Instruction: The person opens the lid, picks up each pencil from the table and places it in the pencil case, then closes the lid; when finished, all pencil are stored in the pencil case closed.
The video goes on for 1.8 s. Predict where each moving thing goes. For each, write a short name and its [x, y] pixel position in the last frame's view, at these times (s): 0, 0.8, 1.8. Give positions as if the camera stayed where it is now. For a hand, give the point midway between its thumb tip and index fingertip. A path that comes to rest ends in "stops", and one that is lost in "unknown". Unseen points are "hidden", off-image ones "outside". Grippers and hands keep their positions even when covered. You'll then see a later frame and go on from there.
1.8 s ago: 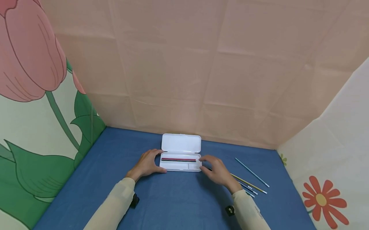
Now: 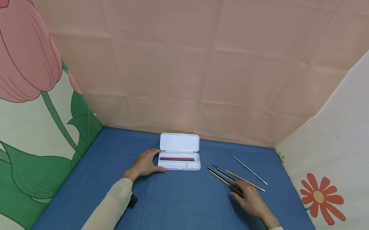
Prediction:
yellow pencil: [225, 182] [223, 185] [215, 175]
right hand: [228, 189] [228, 191] [219, 180]

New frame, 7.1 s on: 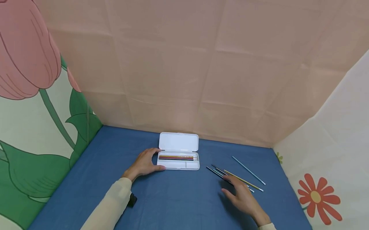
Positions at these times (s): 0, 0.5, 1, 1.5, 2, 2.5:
dark blue pencil: [223, 178] [223, 178] [225, 183] [224, 187] [217, 181] [204, 170]
right hand: [220, 183] [227, 186] [227, 190] [228, 192] [221, 184] [209, 173]

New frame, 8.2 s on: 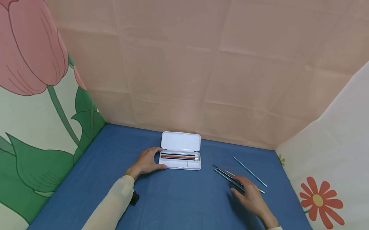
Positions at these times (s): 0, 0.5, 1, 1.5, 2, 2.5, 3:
light blue pencil: [233, 183] [233, 183] [232, 186] [231, 189] [228, 183] [224, 179] [216, 172]
right hand: [229, 183] [235, 190] [235, 193] [236, 195] [234, 190] [229, 184] [221, 176]

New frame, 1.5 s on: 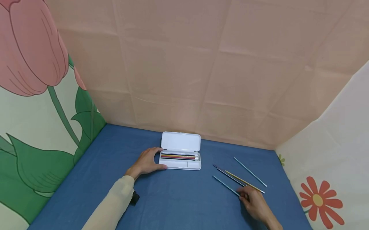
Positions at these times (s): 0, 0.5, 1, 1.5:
light blue pencil: [231, 189] [228, 183] [224, 179] [216, 172]
right hand: [236, 195] [234, 190] [229, 184] [221, 176]

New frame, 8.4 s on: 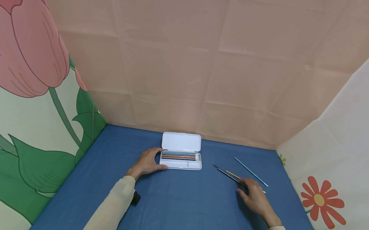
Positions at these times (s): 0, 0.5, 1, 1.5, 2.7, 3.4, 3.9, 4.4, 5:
dark blue pencil: [236, 180] [231, 184] [229, 183] [219, 175] [198, 166] [185, 158] [179, 157] stops
right hand: [235, 186] [236, 190] [234, 188] [224, 180] [204, 169] [191, 161] [184, 158] stops

